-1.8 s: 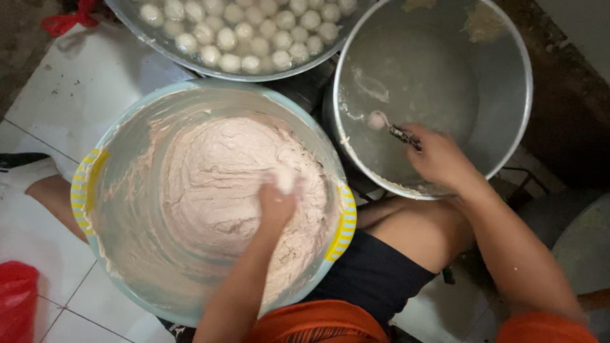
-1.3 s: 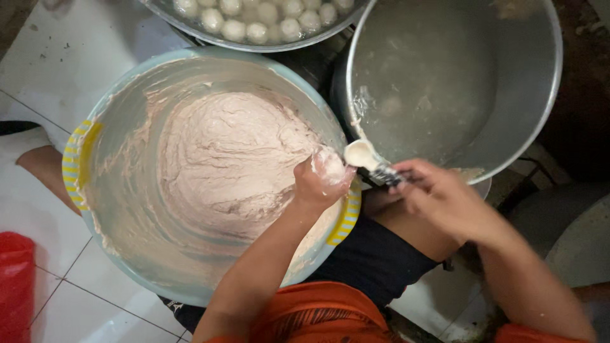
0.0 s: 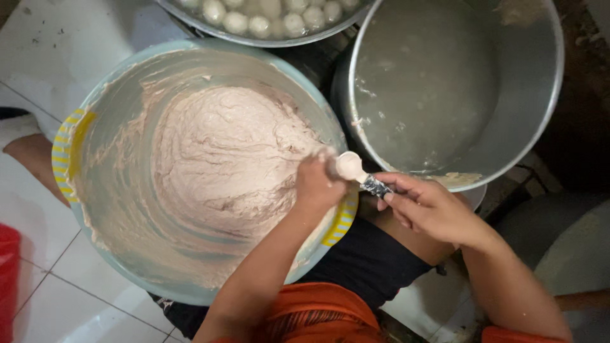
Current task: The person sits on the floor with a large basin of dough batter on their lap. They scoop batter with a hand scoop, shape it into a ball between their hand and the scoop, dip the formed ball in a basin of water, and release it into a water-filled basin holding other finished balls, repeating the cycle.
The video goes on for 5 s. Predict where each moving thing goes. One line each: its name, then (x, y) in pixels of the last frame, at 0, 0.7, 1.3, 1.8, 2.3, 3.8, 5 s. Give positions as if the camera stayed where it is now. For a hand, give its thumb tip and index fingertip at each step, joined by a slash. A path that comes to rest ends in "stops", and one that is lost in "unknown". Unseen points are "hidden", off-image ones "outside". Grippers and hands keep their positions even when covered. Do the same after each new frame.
small scoop with black handle: (367, 180) (376, 175) (397, 148) (426, 112) (367, 183) (399, 145) (396, 135)
mass of pale pink dough: (236, 162) (237, 163) (249, 171) (245, 168) (235, 171) (232, 168) (243, 171)
left hand: (342, 174)/(334, 158) (352, 173)/(338, 173) (272, 214)/(260, 218) (332, 185)/(309, 181) (351, 178)/(337, 173) (327, 164)/(317, 167) (253, 174)/(239, 173)
right hand: (391, 200)/(374, 178) (397, 199)/(388, 171) (416, 172)/(403, 149) (429, 139)/(437, 115) (389, 207)/(381, 176) (417, 168)/(409, 143) (416, 153)/(402, 139)

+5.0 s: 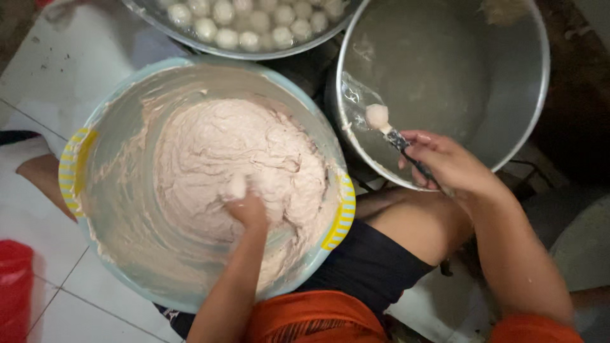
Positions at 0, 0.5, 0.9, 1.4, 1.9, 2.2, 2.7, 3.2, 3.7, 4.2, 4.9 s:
small scoop with black handle: (392, 135) (422, 108) (358, 183) (398, 136) (361, 185) (380, 165) (395, 157) (364, 178) (423, 112) (446, 107) (417, 124)
mass of pale pink dough: (243, 176) (234, 172) (235, 170) (236, 171) (233, 168) (235, 169) (235, 168) (240, 172) (246, 177) (260, 176) (251, 173)
left hand: (254, 179)/(240, 178) (340, 156)/(335, 159) (346, 173)/(337, 164) (330, 158)/(324, 159) (351, 176)/(345, 165) (331, 164)/(318, 157) (343, 167)/(333, 172) (319, 189)/(313, 182) (294, 140)/(288, 116) (194, 145)/(190, 143) (334, 168)/(327, 172)
right hand: (412, 152)/(398, 139) (426, 133)/(429, 118) (378, 201)/(365, 176) (414, 151)/(409, 127) (379, 200)/(366, 170) (401, 187)/(385, 162) (412, 178)/(402, 155) (388, 196)/(371, 171) (434, 134)/(437, 109) (454, 127)/(461, 110) (423, 151)/(430, 135)

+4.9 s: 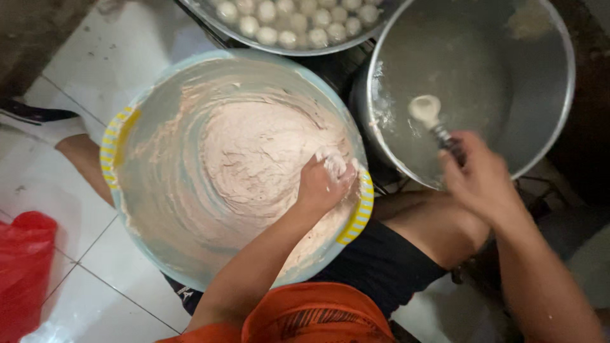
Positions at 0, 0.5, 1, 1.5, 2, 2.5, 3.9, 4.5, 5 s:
small scoop with black handle: (437, 131) (372, 187) (431, 140) (376, 193) (436, 143) (375, 200) (378, 183) (407, 168) (382, 176)
left hand: (351, 168)/(344, 172) (360, 182)/(354, 173) (351, 170)/(346, 173) (360, 186)/(354, 178) (351, 177)/(348, 174) (367, 193)/(357, 180) (362, 182)/(348, 162) (357, 165)/(347, 172) (342, 156)/(313, 151)
right hand: (441, 157)/(449, 143) (390, 206)/(375, 184) (439, 162)/(437, 137) (394, 213)/(378, 186) (443, 164)/(442, 141) (395, 218)/(382, 192) (401, 202)/(385, 182) (425, 189)/(414, 168) (403, 196)/(385, 176)

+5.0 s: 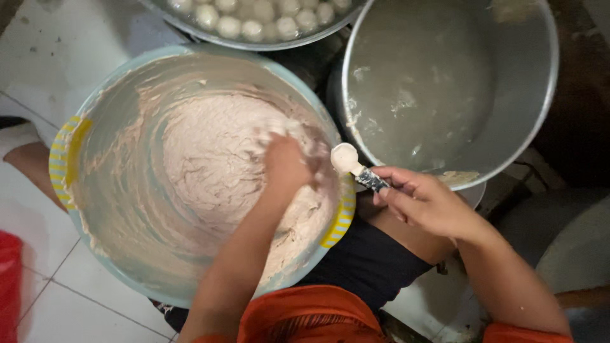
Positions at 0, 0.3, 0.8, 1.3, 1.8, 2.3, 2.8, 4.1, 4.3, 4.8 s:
small scoop with black handle: (362, 173) (390, 128) (380, 159) (383, 148) (380, 169) (373, 171) (401, 151) (411, 126) (417, 127) (359, 178)
left hand: (322, 151)/(292, 147) (319, 155)/(308, 154) (344, 156)/(332, 161) (328, 157)/(310, 152) (343, 164)/(330, 166) (323, 168)/(306, 165) (336, 171)/(327, 178) (320, 156)/(318, 144) (337, 157)/(327, 155) (336, 171)/(322, 164)
right hand: (384, 194)/(366, 173) (404, 150)/(396, 132) (402, 178)/(391, 157) (405, 172)/(392, 148) (404, 189)/(391, 163) (395, 191)/(377, 165) (412, 179)/(403, 157) (420, 150)/(418, 121) (421, 155)/(422, 137) (380, 197)/(365, 174)

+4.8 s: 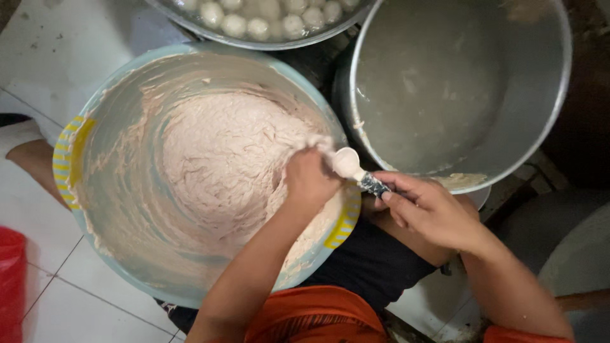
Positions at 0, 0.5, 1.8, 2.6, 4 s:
small scoop with black handle: (364, 178) (418, 136) (423, 122) (401, 135) (331, 199)
mass of pale pink dough: (238, 166) (238, 165) (237, 166) (241, 164) (263, 166)
left hand: (341, 171)/(327, 163) (337, 160)/(330, 160) (347, 157)/(337, 160) (334, 159)/(328, 159) (314, 171)/(308, 160)
right hand: (385, 197)/(370, 174) (427, 158)/(422, 137) (430, 150)/(428, 133) (421, 155)/(416, 129) (341, 215)/(337, 192)

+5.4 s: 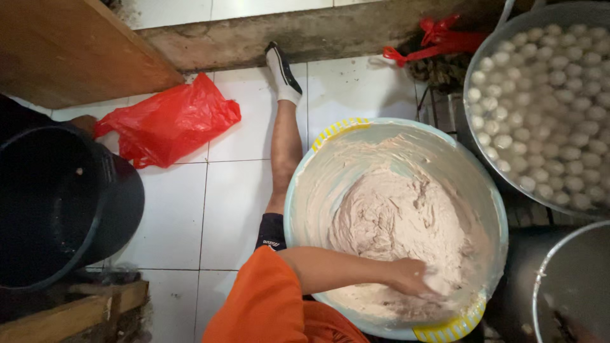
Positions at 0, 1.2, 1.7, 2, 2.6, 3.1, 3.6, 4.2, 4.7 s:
small scoop with black handle: hidden (494, 323) (519, 340) (478, 326) outside (469, 325) (551, 322) (500, 333) (515, 334)
mass of pale pink dough: (402, 233) (388, 232) (398, 229) (404, 226) (387, 228) (391, 227) (374, 233) (405, 228) (384, 229)
left hand: (447, 304)/(437, 274) (438, 289)/(423, 264) (459, 297)/(451, 292) (463, 311)/(463, 298) (443, 295)/(436, 291) (444, 314)/(440, 297) (431, 260)/(409, 247) (478, 303)/(475, 292) (447, 284)/(434, 263)
right hand: (567, 305)/(587, 305) outside/(499, 323) outside/(524, 342) outside/(488, 328) outside outside/(470, 327) outside/(558, 326) outside outside

